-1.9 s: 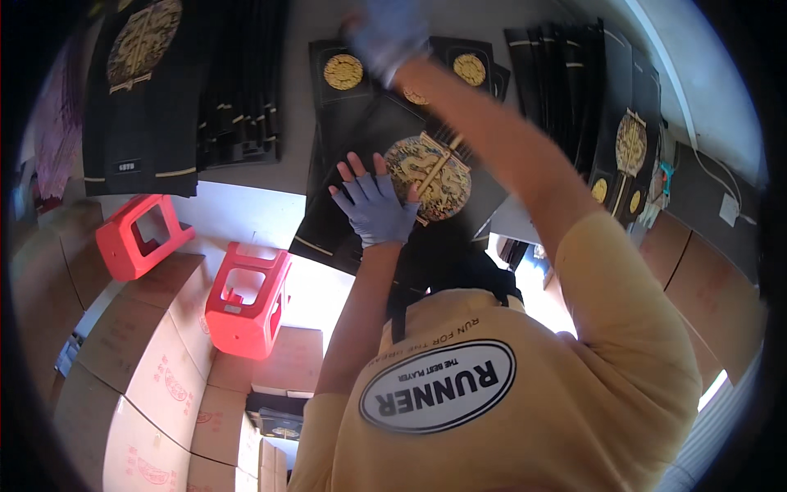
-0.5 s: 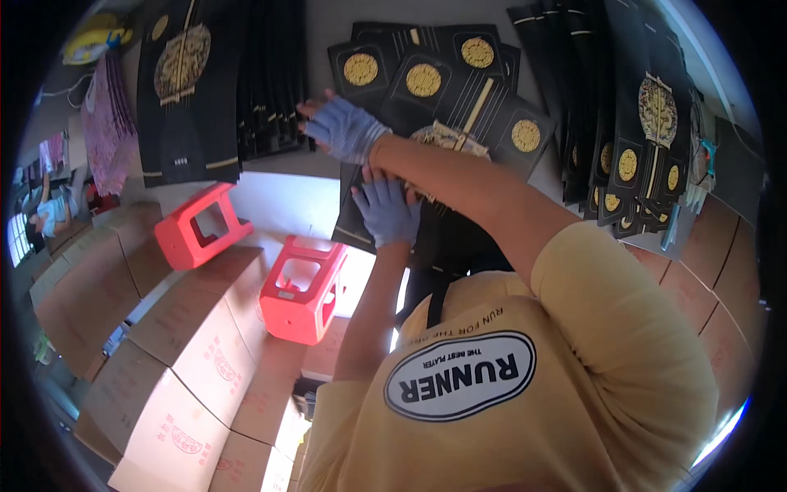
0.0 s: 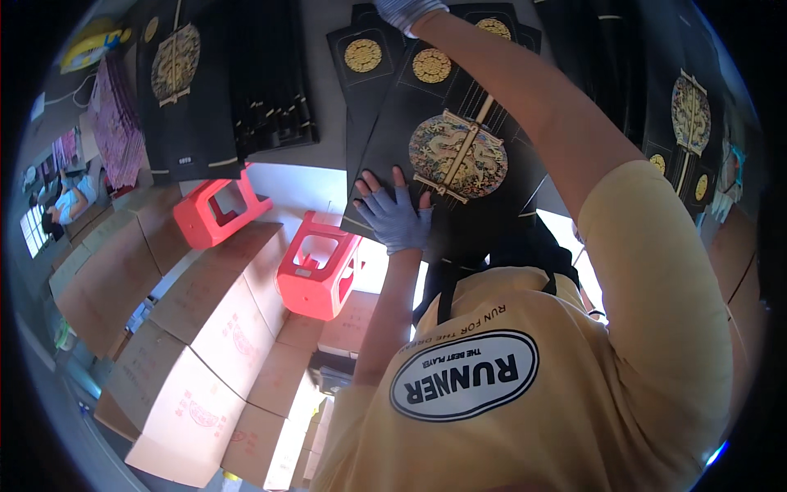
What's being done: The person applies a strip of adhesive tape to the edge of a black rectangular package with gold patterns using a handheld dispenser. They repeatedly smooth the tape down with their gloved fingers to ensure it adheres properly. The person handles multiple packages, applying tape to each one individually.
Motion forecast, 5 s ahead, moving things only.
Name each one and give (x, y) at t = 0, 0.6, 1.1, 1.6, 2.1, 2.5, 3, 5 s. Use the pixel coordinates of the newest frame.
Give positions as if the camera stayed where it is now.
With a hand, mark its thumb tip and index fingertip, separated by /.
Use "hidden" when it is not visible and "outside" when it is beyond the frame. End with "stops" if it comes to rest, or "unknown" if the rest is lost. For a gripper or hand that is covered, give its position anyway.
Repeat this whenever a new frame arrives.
bunch of black bags with gold emblems: (453, 157) (453, 157) (443, 137) (484, 114) (419, 29) (168, 56) (174, 50) (174, 50)
light blue stapler: (694, 239) (694, 239) (694, 239) (694, 239) (694, 239) (694, 239) (694, 239) (651, 237)
black bag with gold emblem: (690, 114) (690, 114) (690, 114) (690, 114) (690, 114) (690, 114) (690, 114) (656, 155)
left hand: (424, 192)/(394, 167) (401, 180)/(366, 160) (376, 149)/(346, 145) (373, 168)/(321, 137) (331, 157)/(295, 144) (234, 288)/(180, 303) (411, 247)/(413, 235) (667, 169)/(681, 144)
right hand: outside (405, 131)/(389, 102) (509, 131)/(539, 113) (582, 173)/(614, 137) (514, 136)/(546, 98) (208, 83)/(238, 39) (587, 201)/(587, 196) (635, 239)/(635, 236)

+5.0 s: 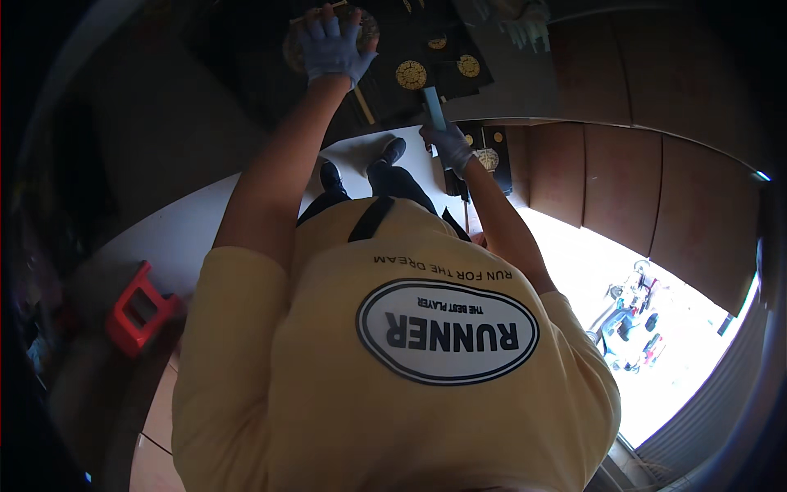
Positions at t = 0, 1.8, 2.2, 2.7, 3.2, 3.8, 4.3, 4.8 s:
light blue stapler: (434, 114) (467, 142) (454, 148) (537, 28) (452, 127) (452, 97) (362, 147) (413, 158)
black bag with gold emblem: (330, 39) (346, 47) (347, 46) (387, 49) (329, 13) (336, 12) (334, 41) (215, 68)
left hand: (372, 40)/(358, 8) (351, 71)/(334, 32) (347, 72)/(330, 33) (345, 90)/(377, 65) (359, 63)/(337, 19) (365, 54)/(353, 15) (366, 52)/(356, 14) (251, 91)/(232, 62)
right hand: (421, 131)/(424, 130) (447, 144)/(429, 122) (422, 150)/(410, 128) (497, 34)/(507, 30) (425, 137)/(428, 124) (432, 115)/(432, 118) (354, 169)/(362, 167) (402, 177)/(407, 158)

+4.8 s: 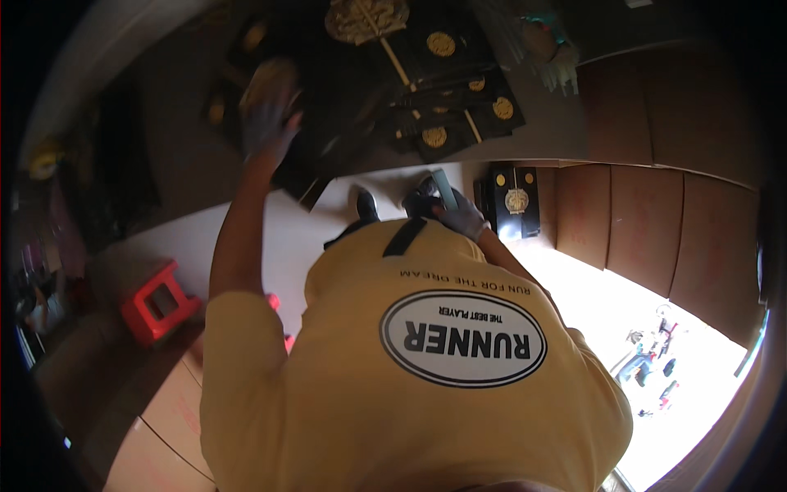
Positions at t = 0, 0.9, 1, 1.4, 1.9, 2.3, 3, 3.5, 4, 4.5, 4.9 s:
light blue stapler: (445, 192) (467, 201) (478, 186) (470, 136) (492, 127) (405, 168) (536, 89) (467, 168) (433, 153) (427, 163) (388, 176)
black bag with gold emblem: (271, 92) (214, 145) stops
black bag with gold emblem: (366, 17) (387, 56) (386, 57) (387, 53) (405, 57) (405, 63) (413, 62) (366, 46) (365, 45) (378, 57) (377, 65)
left hand: (300, 117)/(284, 89) (401, 85)/(394, 53) (399, 85)/(389, 53) (398, 84)/(393, 54) (413, 84)/(414, 58) (415, 85)/(417, 53) (406, 107)/(413, 85) (401, 70)/(384, 45) (401, 68)/(383, 40) (414, 79)/(403, 48) (411, 76)/(398, 46)
right hand: (434, 209)/(440, 192) (447, 218)/(449, 209) (458, 198)/(461, 190) (456, 154)/(450, 155) (482, 142)/(481, 153) (397, 185)/(404, 181) (517, 91)/(508, 89) (448, 177)/(450, 172) (415, 164)/(421, 164) (411, 181)/(411, 178) (381, 192)/(386, 200)

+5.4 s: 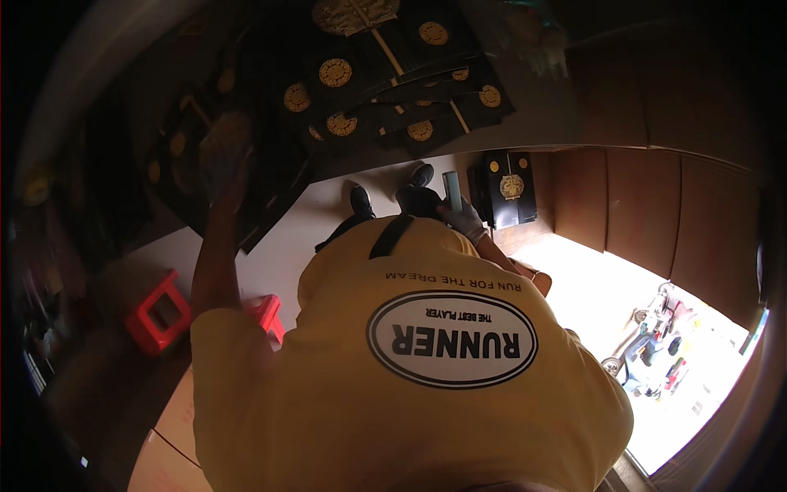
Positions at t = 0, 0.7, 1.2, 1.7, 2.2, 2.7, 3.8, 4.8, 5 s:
light blue stapler: (453, 193) (448, 201) (487, 131) (469, 129) (452, 132) (379, 157) (500, 112) (451, 142) (406, 171)
black bag with gold emblem: (357, 12) (377, 31) (385, 56) (385, 56) (385, 56) hidden (382, 46) (382, 48) (383, 61)
left hand: (248, 154)/(236, 131) (394, 58)/(386, 30) (399, 90)/(390, 45) unknown
right hand: (435, 211)/(442, 204) (429, 217)/(435, 201) (469, 146)/(470, 140) (451, 147)/(453, 141) (433, 152)/(436, 159) (371, 176)/(377, 184) (475, 125)/(480, 119) (439, 161)/(439, 159) (395, 191)/(398, 195)

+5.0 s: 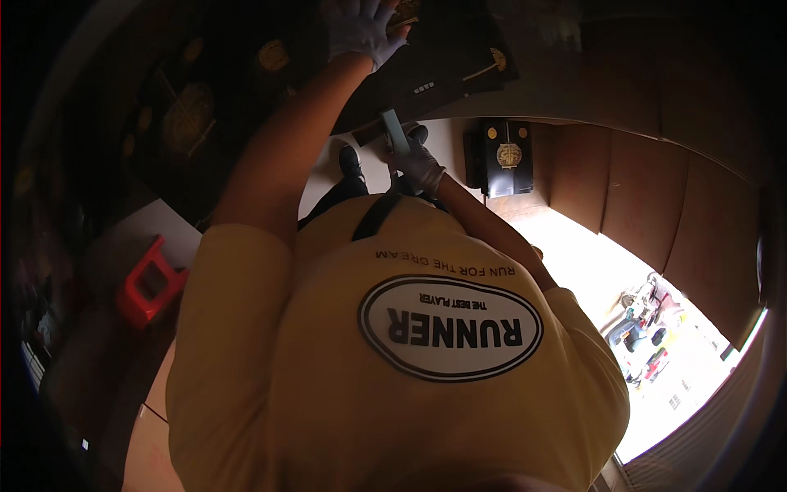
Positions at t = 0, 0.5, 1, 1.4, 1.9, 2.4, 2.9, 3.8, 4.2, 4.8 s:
light blue stapler: (396, 134) (431, 147) (443, 176) (437, 178) (463, 140) (469, 131) (486, 101) (444, 98) (436, 108) (376, 122)
black bag with gold emblem: (373, 12) (315, 18) (190, 107) (176, 138) stops
black bag with gold emblem: hidden hidden outside outside (373, 12) (373, 13) (372, 6) (372, 11) (390, 21) (397, 19)
left hand: (405, 28)/outside (345, 41)/(335, 7) (207, 64)/(190, 45) (377, 7)/outside (385, 60)/(374, 4) (382, 69)/(379, 1) (380, 72)/(379, 5) (382, 71)/(377, 5) (406, 70)/(394, 7) (411, 66)/(395, 8)
right hand: (382, 155)/(386, 159) (416, 165)/(419, 163) (428, 196)/(425, 181) (421, 194)/(426, 170) (440, 151)/(441, 142) (447, 145)/(448, 134) (465, 114)/(467, 111) (432, 113)/(445, 112) (417, 137)/(414, 129) (370, 138)/(372, 147)

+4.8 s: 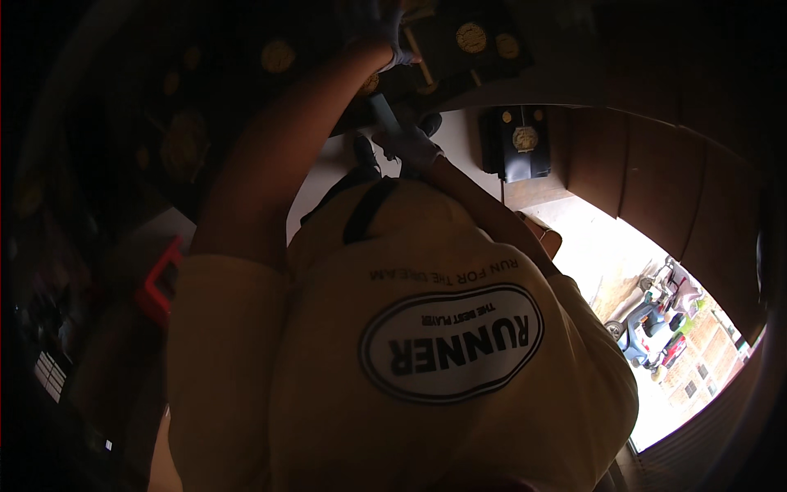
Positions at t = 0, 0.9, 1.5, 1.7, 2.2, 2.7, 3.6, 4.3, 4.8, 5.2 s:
light blue stapler: (386, 117) (524, 6) (486, 120) (488, 126) (451, 126) (462, 108) (538, 87) (532, 65) (524, 41) (524, 41)
black bag with gold emblem: (400, 10) (388, 15) (378, 4) (373, 2) (370, 1) outside outside (393, 6) (403, 4) outside
left hand: (418, 59)/outside (406, 26)/outside (399, 0)/outside (406, 8)/outside (415, 16)/outside (416, 26)/outside (410, 15)/outside (370, 34)/(340, 5) (383, 37)/(357, 9) (377, 31)/(352, 6)
right hand: (381, 134)/(385, 142) (496, 15)/(505, 9) (465, 129)/(467, 127) (467, 137)/(465, 130) (432, 143)/(434, 132) (443, 128)/(444, 124) (521, 98)/(538, 95) outside outside/(193, 2) outside

